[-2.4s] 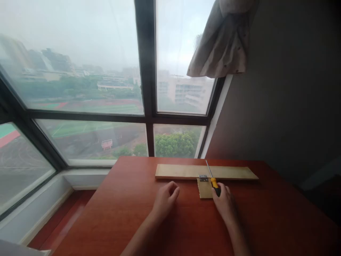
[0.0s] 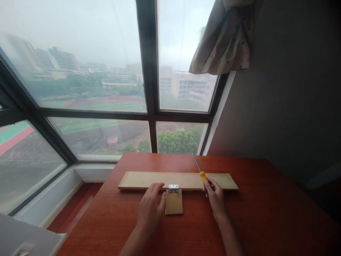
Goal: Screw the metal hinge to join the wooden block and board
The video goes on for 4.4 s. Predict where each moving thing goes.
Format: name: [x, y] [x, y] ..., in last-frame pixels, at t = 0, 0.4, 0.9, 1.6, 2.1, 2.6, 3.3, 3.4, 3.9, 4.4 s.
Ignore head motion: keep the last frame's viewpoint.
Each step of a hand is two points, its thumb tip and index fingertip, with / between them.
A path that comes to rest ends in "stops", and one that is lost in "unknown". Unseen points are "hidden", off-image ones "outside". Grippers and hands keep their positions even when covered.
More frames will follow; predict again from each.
yellow and black screwdriver: [203, 176] [198, 183] [204, 192] [195, 188] [192, 192] [189, 192] [175, 176] stops
left hand: [163, 193]/[165, 186] [168, 203]/[166, 190] [172, 199]/[168, 193] [174, 200]/[173, 192] stops
right hand: [205, 180]/[203, 180] [204, 188]/[202, 184] [214, 195]/[213, 190] [204, 192]/[204, 188] [201, 190]/[201, 189] [196, 190]/[197, 190] [170, 172]/[170, 163] [175, 174]/[170, 162] [174, 171]/[171, 165] [170, 176]/[170, 165]

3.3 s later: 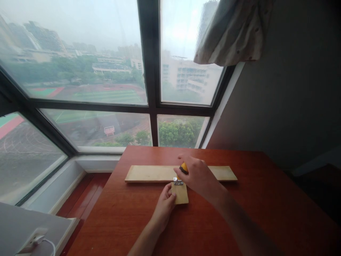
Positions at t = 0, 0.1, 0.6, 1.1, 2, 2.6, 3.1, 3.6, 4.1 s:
right hand: [177, 168]/[177, 159] [182, 170]/[177, 158] [182, 167]/[178, 160] [178, 171]/[177, 160] [182, 173]/[177, 160] [183, 170]/[180, 161] [186, 176]/[177, 159] [185, 170]/[181, 159] [184, 171]/[180, 162]

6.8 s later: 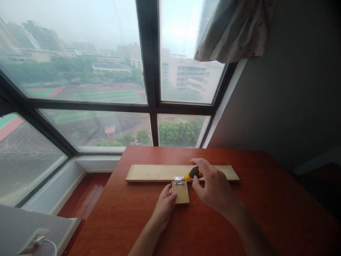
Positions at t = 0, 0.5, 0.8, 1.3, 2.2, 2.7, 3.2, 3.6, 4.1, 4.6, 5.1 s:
right hand: [197, 176]/[190, 163] [198, 180]/[191, 164] [197, 173]/[194, 165] [199, 175]/[195, 164] [204, 173]/[201, 166] [204, 176]/[200, 164] [202, 175]/[199, 163] [200, 173]/[197, 164] [200, 173]/[197, 165] [200, 175]/[195, 166] [202, 178]/[197, 165]

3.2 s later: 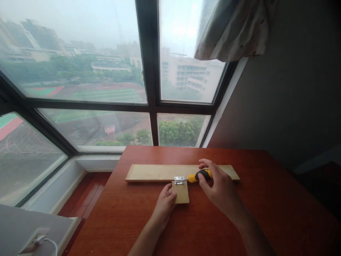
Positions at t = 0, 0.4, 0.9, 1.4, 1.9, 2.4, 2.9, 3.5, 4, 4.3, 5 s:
right hand: [202, 174]/[200, 163] [200, 173]/[197, 163] [200, 173]/[197, 165] [200, 175]/[195, 166] [202, 178]/[197, 164] [202, 179]/[196, 163] [200, 179]/[197, 163] [200, 178]/[196, 162] [200, 179]/[197, 164] [199, 172]/[198, 164] [202, 182]/[196, 165]

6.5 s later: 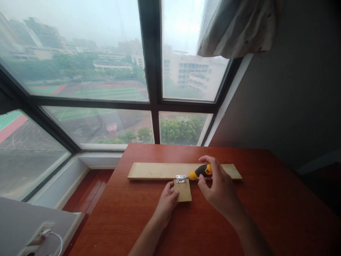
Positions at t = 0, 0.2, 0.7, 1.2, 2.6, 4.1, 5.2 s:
yellow and black screwdriver: [194, 175] [194, 174] [194, 175] [195, 175] [196, 176] [198, 185] [197, 185]
right hand: [203, 175]/[201, 161] [201, 174]/[201, 160] [199, 175]/[201, 161] [202, 176]/[201, 160] [205, 177]/[204, 160] [179, 177]/[184, 180] [186, 182]/[184, 180]

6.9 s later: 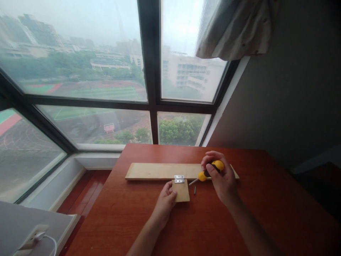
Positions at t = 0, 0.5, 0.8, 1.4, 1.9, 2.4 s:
yellow and black screwdriver: [205, 175] [201, 172] [201, 172] [201, 173] [197, 173] [194, 172]
right hand: [209, 165]/[209, 156] [209, 162]/[210, 157] [208, 163]/[209, 157] [208, 163]/[209, 158] [199, 167]/[200, 161] [194, 168]/[195, 154]

